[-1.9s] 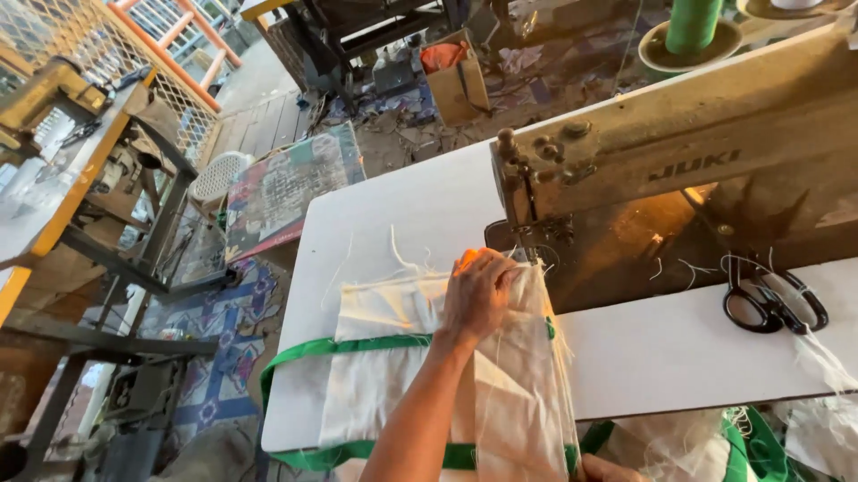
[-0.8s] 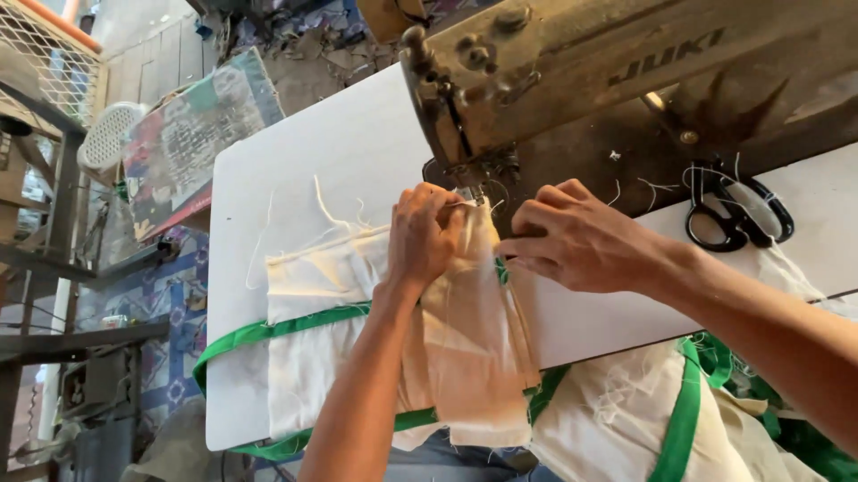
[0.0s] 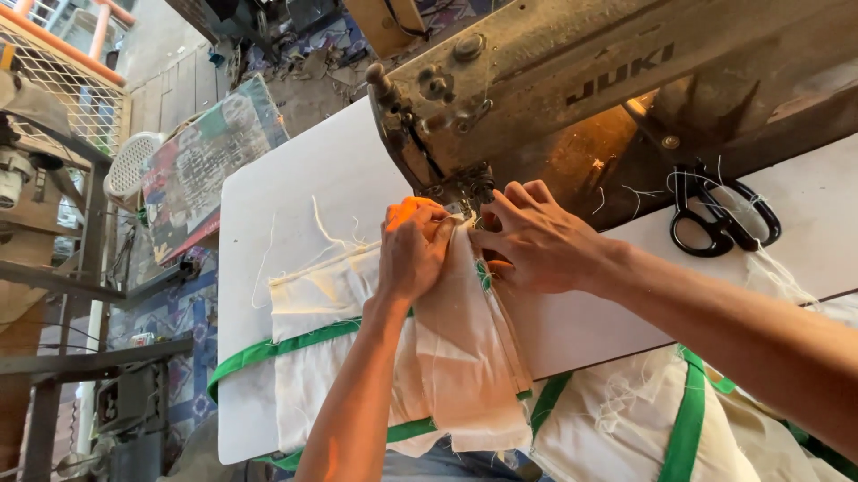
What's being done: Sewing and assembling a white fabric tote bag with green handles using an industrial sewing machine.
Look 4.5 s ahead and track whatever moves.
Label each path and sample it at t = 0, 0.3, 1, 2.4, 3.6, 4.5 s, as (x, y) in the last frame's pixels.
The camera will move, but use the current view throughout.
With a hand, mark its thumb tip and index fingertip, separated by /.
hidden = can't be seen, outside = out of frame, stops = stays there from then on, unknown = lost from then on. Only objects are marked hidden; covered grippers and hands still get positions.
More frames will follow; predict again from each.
left hand: (450, 220)/(450, 219) (450, 221)/(450, 222) (391, 261)/(408, 223) (395, 284)/(408, 227) (414, 320)/(406, 293) (412, 313)/(405, 307)
right hand: (494, 264)/(491, 251) (492, 267)/(501, 273) (497, 273)/(503, 277) (487, 270)/(490, 273) (502, 276)/(511, 283) (495, 278)/(510, 282)

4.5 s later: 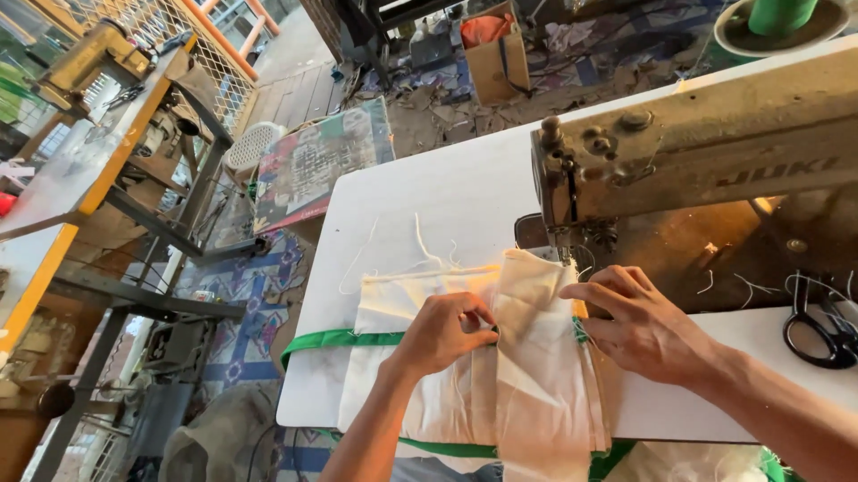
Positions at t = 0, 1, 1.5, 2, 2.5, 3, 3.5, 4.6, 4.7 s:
left hand: (494, 337)/(490, 330) (509, 251)/(519, 249) (523, 253)/(530, 264) (502, 274)/(539, 274) (496, 285)/(543, 272) (492, 286)/(542, 268) (491, 286)/(539, 271) (507, 271)/(533, 277) (509, 272)/(532, 277)
right hand: (584, 327)/(599, 335) (581, 316)/(598, 329) (578, 319)/(593, 328) (588, 327)/(578, 289) (593, 328)/(577, 284) (592, 333)/(576, 299) (590, 317)/(597, 327) stops

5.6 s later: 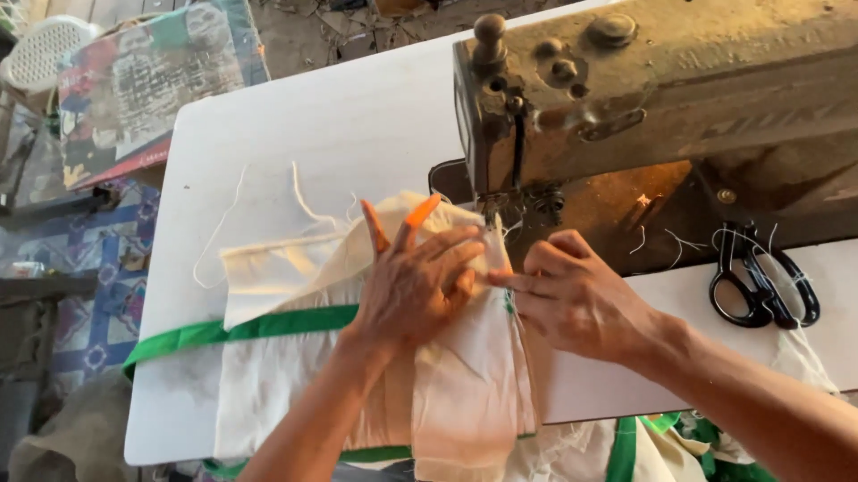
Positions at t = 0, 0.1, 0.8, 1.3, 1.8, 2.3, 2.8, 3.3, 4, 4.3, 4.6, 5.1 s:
white fabric tote bag with green handles: (382, 351) (383, 345) (376, 361) (379, 353) (384, 366) (379, 358) (381, 339) (391, 310) (393, 326) (387, 314) (385, 318) (373, 325)
left hand: (469, 270)/(483, 248) (466, 261)/(479, 238) (437, 315)/(448, 286) (467, 354)/(469, 324) (476, 418)/(472, 424) (495, 338)/(509, 315) (488, 321)/(503, 292) (479, 276)/(490, 247) (376, 343)/(334, 294) (334, 363)/(297, 294) (126, 402)/(126, 385) outside
right hand: (505, 295)/(524, 294) (502, 292)/(523, 290) (509, 349)/(511, 344) (537, 366)/(532, 379) (541, 385)/(529, 391) (536, 412)/(556, 421) (524, 384)/(550, 402) (518, 323)/(539, 338) (565, 437)/(539, 416) (538, 410)/(507, 397) (538, 394)/(518, 393) (533, 404)/(517, 394)

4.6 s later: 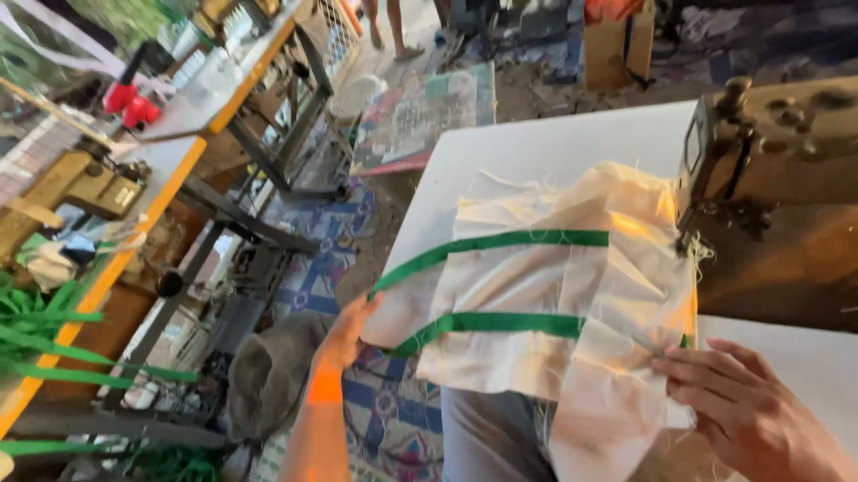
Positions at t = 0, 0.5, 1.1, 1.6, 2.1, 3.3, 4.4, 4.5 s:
white fabric tote bag with green handles: (563, 295) (563, 283) (553, 259) (573, 264) (584, 266) (574, 268) (586, 272) (586, 272)
left hand: (382, 288)/(371, 287) (347, 247)/(326, 242) (590, 363)/(576, 321) (624, 398)/(627, 396) (618, 387)/(621, 373) (626, 383)/(625, 380) (653, 407)/(658, 396) (652, 404)/(662, 393)
right hand: (691, 406)/(671, 394) (684, 410)/(669, 395) (687, 437)/(686, 398) (684, 429)/(696, 397) (660, 431)/(700, 445) (676, 381)/(681, 368) (686, 395)/(680, 400) (683, 400)/(680, 399)

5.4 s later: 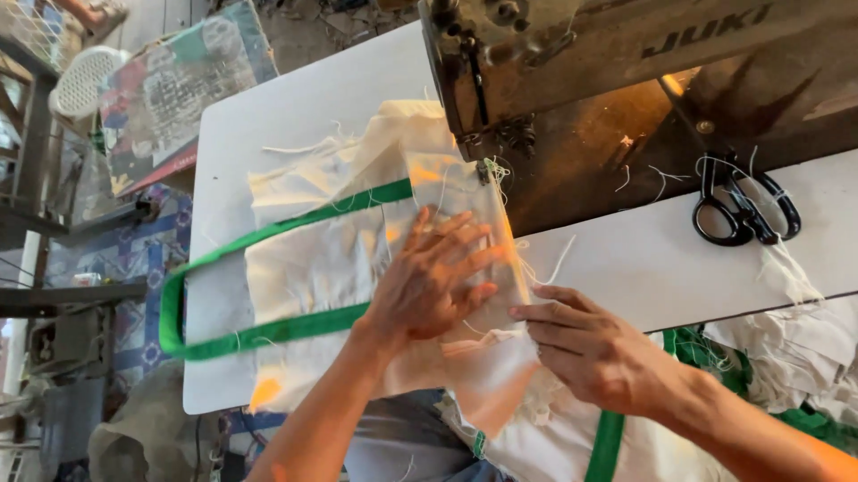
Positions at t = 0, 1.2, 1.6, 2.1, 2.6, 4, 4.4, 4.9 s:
white fabric tote bag with green handles: (382, 261) (379, 259) (376, 258) (373, 225) (365, 192) (384, 198) (377, 193) (366, 193)
left hand: (494, 282)/(501, 253) (488, 297)/(504, 258) (486, 292)/(500, 260) (481, 269)/(496, 239) (472, 227)/(479, 200) (494, 266)/(493, 263) (491, 270)/(493, 267) (481, 250)/(490, 228)
right hand: (541, 348)/(557, 361) (545, 353)/(544, 346) (522, 341)/(548, 351) (513, 301)/(537, 312) (502, 265)/(523, 266) (532, 333)/(522, 280) (537, 337)/(510, 288) (538, 334)/(516, 281)

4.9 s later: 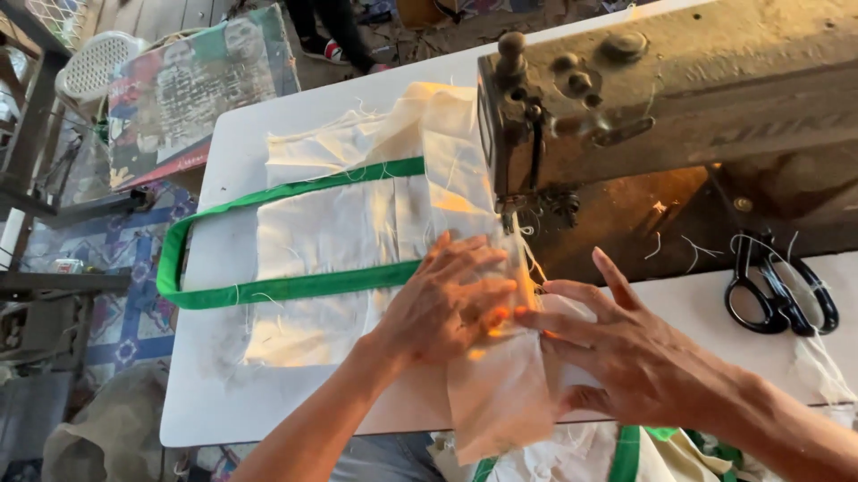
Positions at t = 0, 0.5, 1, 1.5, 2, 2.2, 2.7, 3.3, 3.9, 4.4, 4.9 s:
white fabric tote bag with green handles: (389, 234) (388, 194) (412, 183) (409, 183) (391, 196) (391, 191) (389, 186) (402, 186) (395, 170) (387, 169) (390, 163)
left hand: (503, 310)/(514, 287) (493, 268)/(505, 249) (509, 277)/(511, 270) (504, 265)/(503, 264) (510, 288)/(509, 276) (538, 336)/(515, 304) (533, 319)/(514, 323) (509, 330)/(509, 277) (490, 300)/(507, 260) (481, 276)/(498, 242) (485, 276)/(492, 236)
right hand: (556, 408)/(538, 348) (544, 348)/(516, 293) (544, 342)/(528, 281) (548, 348)/(528, 285) (543, 365)/(522, 287) (541, 354)/(533, 292) (537, 348)/(532, 293) (540, 353)/(529, 291) (538, 318)/(521, 269) (529, 307)/(522, 248) (593, 299)/(593, 251)

